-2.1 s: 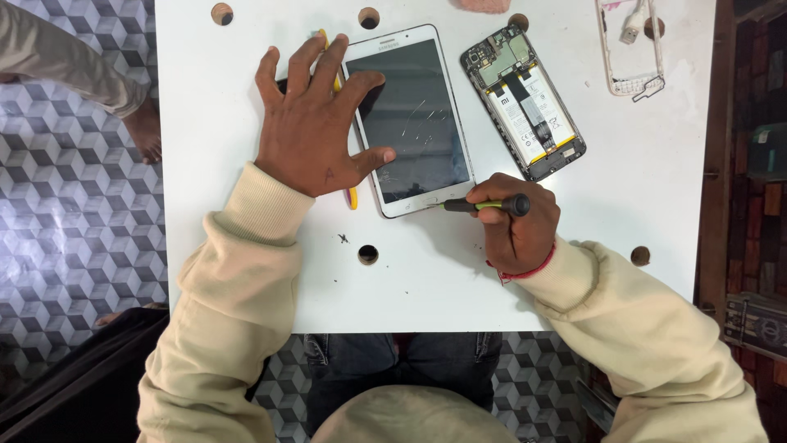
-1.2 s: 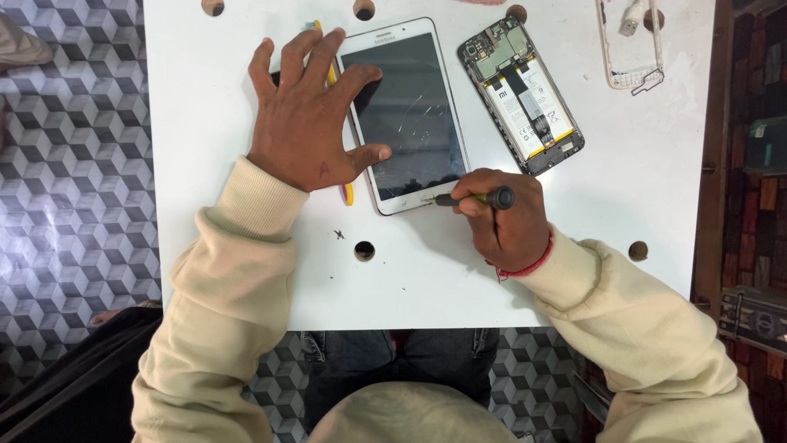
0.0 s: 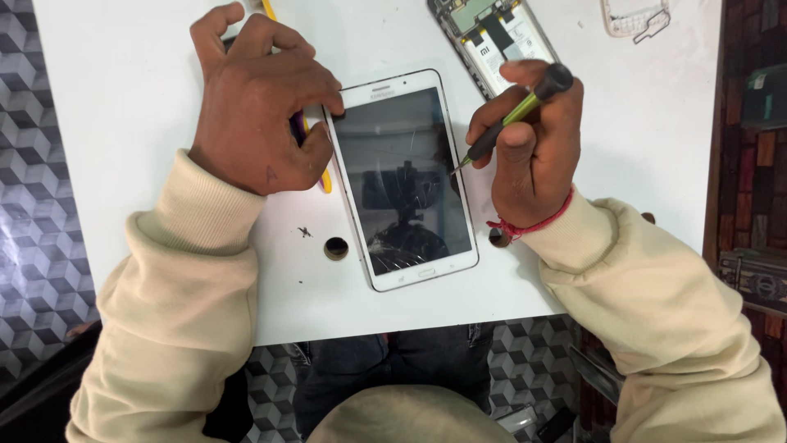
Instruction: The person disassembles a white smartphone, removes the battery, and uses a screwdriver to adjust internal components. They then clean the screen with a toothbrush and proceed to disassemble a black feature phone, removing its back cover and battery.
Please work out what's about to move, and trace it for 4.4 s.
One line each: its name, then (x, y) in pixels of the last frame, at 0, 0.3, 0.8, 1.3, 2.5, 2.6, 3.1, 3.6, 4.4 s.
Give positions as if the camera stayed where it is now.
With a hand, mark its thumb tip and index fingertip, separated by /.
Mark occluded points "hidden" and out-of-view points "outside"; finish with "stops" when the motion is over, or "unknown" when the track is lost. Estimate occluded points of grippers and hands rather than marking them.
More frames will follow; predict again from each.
green and black screwdriver: (510, 119) (507, 121) (489, 129) (461, 134) (484, 117) (483, 118) (475, 114) (480, 87) (470, 82)
left hand: (308, 133)/(322, 122) (316, 135)/(334, 114) (313, 133)/(333, 115) (312, 129)/(333, 114) (238, 62)/(265, 42) (229, 59)/(257, 36) (239, 56)/(260, 23) (286, 80)/(303, 68) (348, 129)/(335, 103)
right hand: (518, 133)/(510, 83) (509, 126)/(499, 82) (493, 143)/(473, 103) (462, 147)/(445, 127) (466, 124)/(493, 77) (464, 122)/(489, 79) (460, 123)/(478, 70) (468, 98)/(484, 53) (456, 94)/(477, 41)

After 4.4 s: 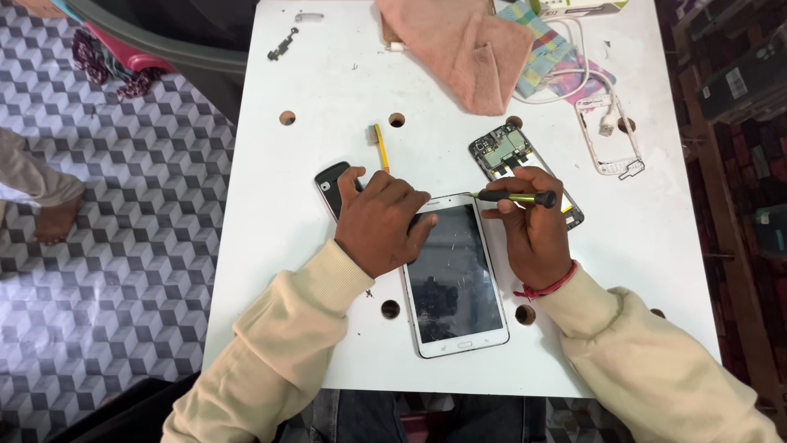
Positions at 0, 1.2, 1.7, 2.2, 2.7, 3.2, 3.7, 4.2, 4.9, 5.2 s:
white Samsung tablet with cracked screen: (453, 274) (453, 274) (453, 274) (453, 274) (453, 274) (444, 275) (456, 240) (462, 236) (427, 192) (424, 191)
green and black screwdriver: (513, 197) (506, 188) (504, 187) (501, 183) (509, 223) (436, 306) (594, 162) (558, 174) (547, 157) (543, 170)
yellow and purple toothbrush: (385, 167) (385, 167) (385, 167) (385, 167) (385, 167) (374, 192) (389, 196) (489, 309) (421, 252) (431, 260)
left hand: (430, 220)/(423, 204) (442, 240)/(441, 202) (447, 241)/(442, 204) (454, 243)/(438, 213) (424, 197)/(403, 178) (377, 193)/(369, 166) (381, 195)/(394, 190) (492, 327)/(486, 296) (450, 260)/(452, 244) (463, 296)/(459, 242)
right hand: (504, 203)/(517, 174) (504, 198)/(516, 185) (493, 196)/(499, 188) (483, 200)/(495, 187) (478, 232)/(488, 220) (437, 308)/(414, 306) (550, 171)/(572, 138) (529, 191)/(541, 170) (535, 181)/(538, 164) (461, 287)/(463, 246)

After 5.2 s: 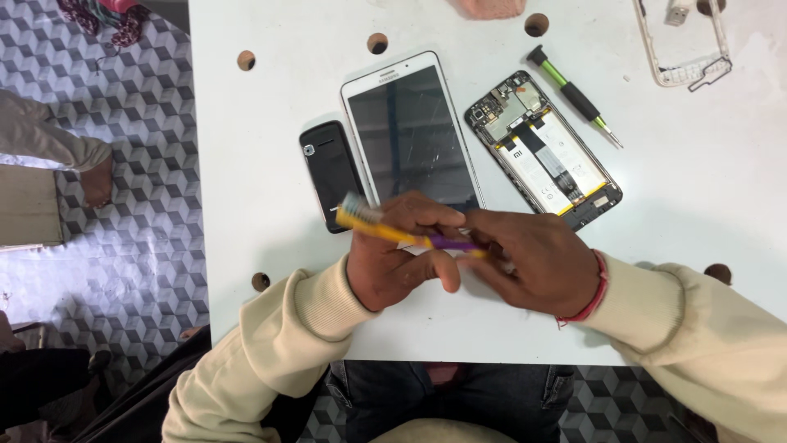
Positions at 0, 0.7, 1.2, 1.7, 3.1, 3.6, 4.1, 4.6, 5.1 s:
green and black screwdriver: (574, 96) (574, 96) (574, 96) (574, 96) (585, 106) (607, 238) (610, 305) (612, 338) (585, 327)
yellow and purple toothbrush: (424, 240) (492, 171) (456, 155) (458, 238) (455, 178) stops
black feature phone: (334, 176) (334, 176) (291, 153) (282, 156) (440, 258) (467, 309) (472, 316) (477, 326) (483, 337)
opened Mi smartphone with exposed internals: (542, 154) (542, 154) (512, 202) (518, 229) (547, 153) stops
left hand: (463, 288)/(457, 217) (452, 250)/(458, 183) (327, 168)/(303, 130) (261, 144)/(273, 89) (442, 233)/(486, 207) (462, 341)/(508, 291) (482, 356)/(507, 302) (493, 360)/(503, 313) (502, 377)/(505, 319)
right hand: (466, 266)/(465, 218) (529, 171)/(523, 156) (519, 174)/(518, 161) (509, 222)/(495, 213) (585, 115)/(593, 102) (617, 272)/(626, 213) (620, 329)/(635, 289) (583, 373)/(624, 323) (576, 351)/(594, 304)

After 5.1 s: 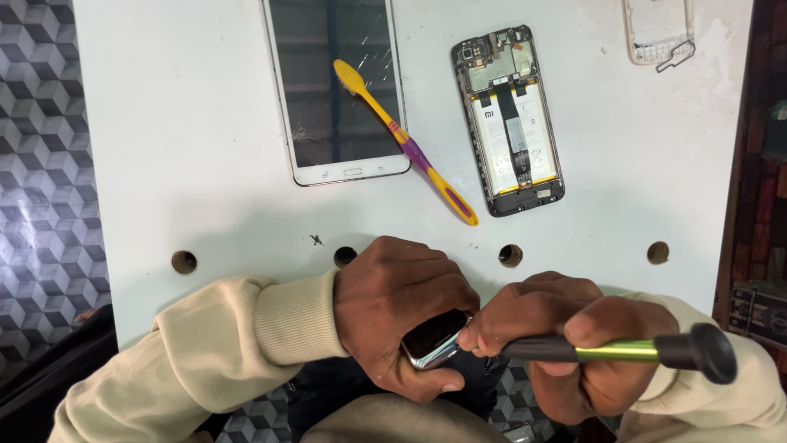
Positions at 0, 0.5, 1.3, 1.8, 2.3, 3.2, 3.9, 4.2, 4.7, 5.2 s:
green and black screwdriver: (584, 351) (569, 404) (532, 401) (578, 296) (592, 67) (547, 102) stops
black feature phone: (438, 337) (438, 339) (427, 331) (425, 323) (397, 261) (415, 263) (399, 251) (408, 262) (414, 282) (392, 250)
left hand: (457, 381)/(459, 312) (459, 384)/(462, 312) (447, 373)/(451, 311) (427, 361)/(450, 301) (368, 240)/(425, 257) (393, 206)/(453, 234) (370, 167)/(438, 219) (403, 183)/(433, 222) (415, 195)/(441, 233) (348, 156)/(437, 174)
right hand: (538, 349)/(577, 310) (512, 398)/(555, 367) (506, 399)/(473, 346) (559, 314)/(573, 257) (577, 82)/(604, 32) (399, 303)/(430, 214) (402, 312)/(392, 282) (391, 310)/(388, 311) (401, 312)/(408, 320) (414, 340)/(459, 292)

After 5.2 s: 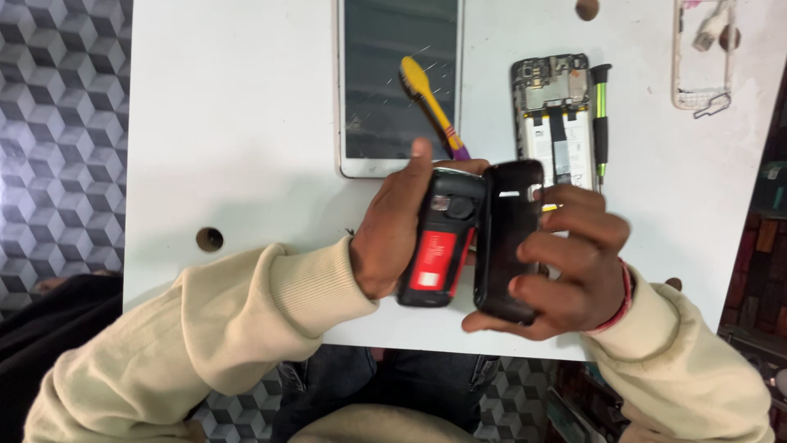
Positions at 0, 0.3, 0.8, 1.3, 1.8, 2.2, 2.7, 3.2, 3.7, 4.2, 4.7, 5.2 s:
green and black screwdriver: (601, 128) (601, 128) (601, 128) (597, 108) (657, 114) (557, 263) (555, 278) (492, 339) (472, 343) (487, 350) (480, 340) (474, 332)
black phone back cover: (509, 241) (675, 96) (678, 79) (684, 98) stops
red and black phone battery: (434, 260) (430, 259) (434, 251) (428, 255) (433, 255) (443, 257) (439, 243) (436, 244) (435, 245) (435, 246) (437, 250) (443, 253)
left hand: (417, 141)/(490, 172) (462, 182)/(493, 181) (475, 195)/(495, 169) (460, 171)/(500, 189) (481, 187)/(507, 174) (480, 178)/(510, 185) (452, 151)/(489, 162) (447, 143)/(488, 157) (448, 142)/(486, 160) (438, 142)/(477, 156) (452, 150)/(482, 163) (453, 154)/(480, 166)
right hand: (455, 327)/(514, 284) (582, 146)/(656, 136) (692, 87)/(689, 88) (590, 123)/(607, 117) (624, 135)/(671, 110) (516, 273)/(523, 239) (514, 276)/(527, 256) (468, 325)/(497, 328) (459, 323)/(466, 331) (468, 317)/(458, 316) (462, 284)/(453, 274) (457, 294)/(432, 292)

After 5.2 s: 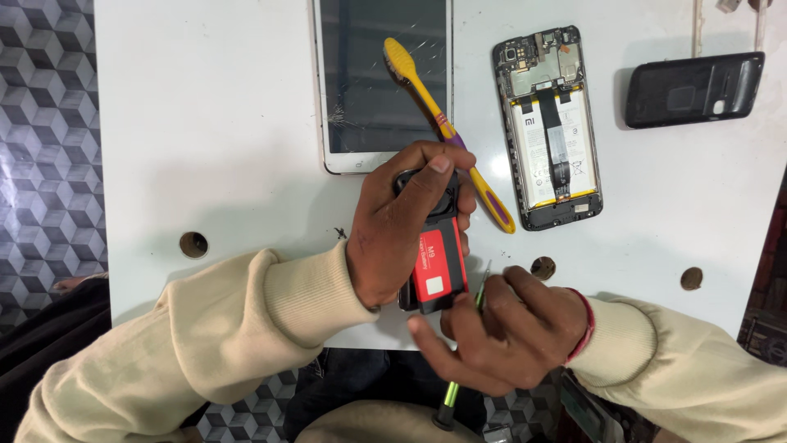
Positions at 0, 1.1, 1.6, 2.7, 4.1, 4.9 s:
green and black screwdriver: (465, 348) (564, 240) (533, 334) (546, 288) (632, 264) (620, 262)
black feature phone: (428, 240) (424, 242) (428, 245) (459, 209) (506, 208) (502, 197)
red and black phone battery: (437, 262) (611, 174) (636, 187) stops
left hand: (441, 160)/(472, 171) (418, 158)/(462, 168) (432, 179)/(473, 177) (449, 188)/(431, 140) (472, 227)/(487, 191) (460, 207)/(473, 171)
right hand: (450, 306)/(422, 305) (597, 196)/(591, 174) (481, 309)/(496, 305) (485, 262)/(503, 245) (552, 227)/(585, 194) (544, 222)/(565, 182)

